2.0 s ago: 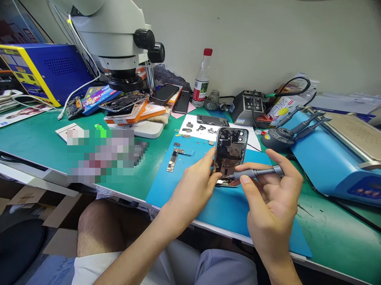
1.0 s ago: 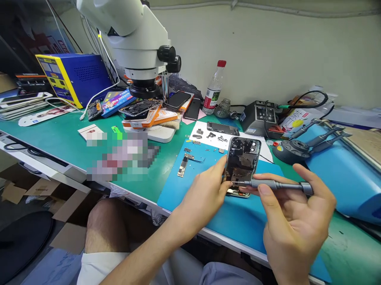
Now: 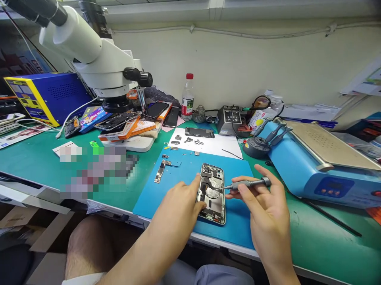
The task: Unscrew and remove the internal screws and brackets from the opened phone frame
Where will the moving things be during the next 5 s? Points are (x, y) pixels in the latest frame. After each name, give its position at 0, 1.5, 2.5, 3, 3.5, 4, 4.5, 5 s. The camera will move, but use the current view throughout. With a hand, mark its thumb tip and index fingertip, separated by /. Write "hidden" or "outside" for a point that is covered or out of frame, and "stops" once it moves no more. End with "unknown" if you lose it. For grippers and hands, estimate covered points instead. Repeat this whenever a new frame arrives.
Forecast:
gray precision screwdriver: (246, 184) (246, 174) (221, 140) (218, 176) (215, 181) (205, 182) (225, 186) (230, 187)
left hand: (198, 201)/(200, 174) (163, 172)/(169, 172) (166, 173)/(171, 169) (193, 184)/(197, 186) (180, 185)/(188, 181) (175, 188)/(186, 180) (204, 205)/(207, 187) (208, 200)/(211, 193)
right hand: (242, 181)/(254, 165) (241, 174)/(254, 159) (218, 136)/(225, 137) (219, 173)/(224, 161) (214, 179)/(220, 165) (205, 184)/(207, 168) (227, 180)/(234, 163) (229, 187)/(239, 167)

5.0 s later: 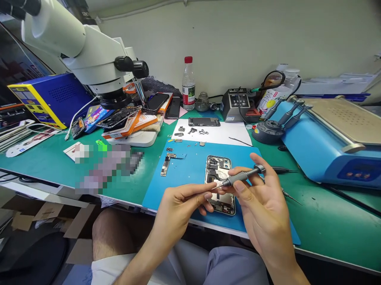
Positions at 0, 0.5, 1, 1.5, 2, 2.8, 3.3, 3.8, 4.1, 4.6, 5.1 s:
opened phone frame: (220, 184) (220, 184) (220, 184) (219, 183) (222, 171) (219, 168) (220, 167) stops
gray precision screwdriver: (239, 177) (237, 177) (237, 177) (260, 190) (264, 183) (241, 174) (235, 176) (235, 176) (233, 176) (230, 172) (224, 175)
left hand: (216, 192)/(219, 184) (217, 192)/(218, 184) (211, 194)/(212, 177) (205, 193)/(207, 184) (210, 184)/(210, 172) (210, 185)/(214, 181) stops
right hand: (239, 177)/(249, 154) (234, 178)/(247, 156) (238, 177)/(249, 155) (260, 187)/(263, 168) (267, 177)/(271, 159) (228, 183)/(244, 157) (224, 188)/(234, 160) (225, 186)/(236, 159) (224, 186)/(233, 158) (220, 177)/(230, 152) (222, 172)/(224, 152)

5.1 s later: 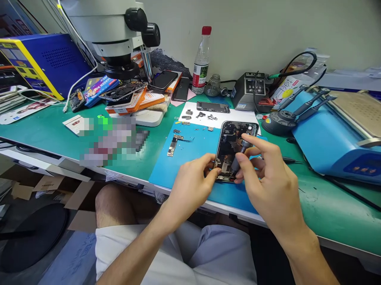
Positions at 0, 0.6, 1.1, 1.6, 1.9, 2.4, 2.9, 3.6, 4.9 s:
opened phone frame: (235, 152) (234, 153) (234, 152) (234, 153) (233, 152) (232, 152) (230, 152) (230, 152) (167, 132)
gray precision screwdriver: (238, 159) (240, 159) (239, 159) (240, 158) (237, 159) (235, 158) (233, 157) (236, 159) (229, 154)
left hand: (219, 169)/(223, 165) (218, 169)/(222, 165) (218, 169)/(223, 166) (218, 169)/(222, 165) (217, 170)/(222, 166) (217, 170)/(222, 165) (217, 171)/(220, 168) (218, 171)/(220, 169) (169, 147)/(159, 131)
right hand: (237, 156)/(241, 136) (238, 153)/(244, 138) (239, 152)/(243, 140) (239, 151)/(240, 138) (234, 151)/(237, 137) (235, 149)/(235, 136) (232, 149)/(233, 137) (235, 149)/(235, 138) (223, 149)/(228, 140)

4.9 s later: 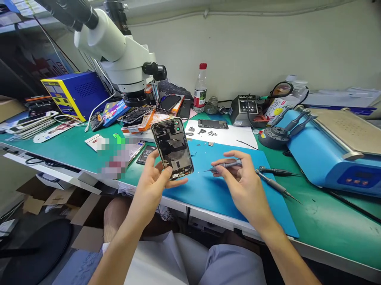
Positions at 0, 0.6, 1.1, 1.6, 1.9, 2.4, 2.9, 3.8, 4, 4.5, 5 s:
opened phone frame: (173, 149) (210, 156) (222, 157) (224, 158) (225, 158) (224, 157) (224, 158) (227, 165) stops
gray precision screwdriver: (225, 167) (252, 166) (252, 171) (253, 171) (253, 171) (253, 171) (252, 171) (245, 170) (242, 171) (236, 171) (233, 170)
left hand: (174, 162)/(166, 148) (217, 178)/(219, 170) (233, 178)/(233, 174) (231, 175)/(236, 172) (230, 176)/(236, 174) (229, 177)/(236, 173) (230, 178)/(236, 173) (226, 183)/(213, 149) (224, 181)/(216, 152) (227, 180)/(222, 157) (229, 182)/(222, 157)
right hand: (219, 163)/(224, 155) (254, 158)/(266, 149) (256, 167)/(265, 154) (258, 167)/(267, 156) (257, 167)/(266, 156) (257, 166)/(266, 155) (256, 166)/(264, 156) (240, 164)/(254, 152) (235, 168)/(248, 153) (231, 169)/(241, 153) (227, 170)/(235, 151)

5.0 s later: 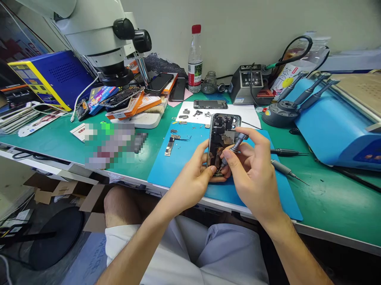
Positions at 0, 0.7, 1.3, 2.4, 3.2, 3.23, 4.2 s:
opened phone frame: (224, 146) (225, 145) (220, 148) (219, 149) (220, 148) (221, 148) (221, 165)
gray precision screwdriver: (231, 152) (224, 150) (219, 150) (222, 151) (227, 153) (240, 150) (279, 166)
left hand: (227, 166)/(219, 139) (225, 161)/(220, 140) (221, 161)/(214, 140) (221, 163)/(214, 139) (221, 163)/(214, 138) (222, 163)/(214, 138) (228, 192)/(217, 148)
right hand: (223, 152)/(234, 130) (229, 140)/(223, 128) (218, 138)/(216, 130) (221, 137)/(218, 131) (235, 132)/(234, 125) (247, 128)/(243, 120) (281, 155)/(273, 154)

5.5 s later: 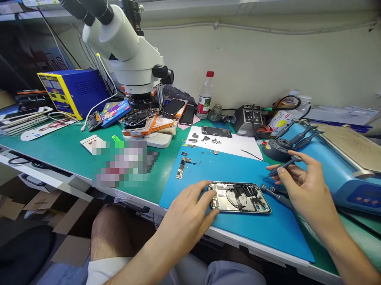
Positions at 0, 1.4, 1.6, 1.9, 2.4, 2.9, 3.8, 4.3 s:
opened phone frame: (238, 198) (245, 188) stops
gray precision screwdriver: (282, 167) (259, 234) (259, 235) (258, 236) (262, 237) (302, 205) (234, 146) (234, 146)
left hand: (216, 211)/(217, 192) (230, 200)/(233, 205) (229, 200)/(232, 206) (230, 201)/(231, 207) (230, 207)/(236, 206) (232, 215)/(239, 208) (234, 208)/(238, 210) (233, 215)/(239, 214)
right hand: (276, 164)/(287, 154) (259, 220)/(238, 207) (258, 219)/(238, 206) (260, 221)/(238, 209) (264, 222)/(243, 210) (302, 193)/(291, 174) (234, 141)/(231, 137) (236, 140)/(232, 137)

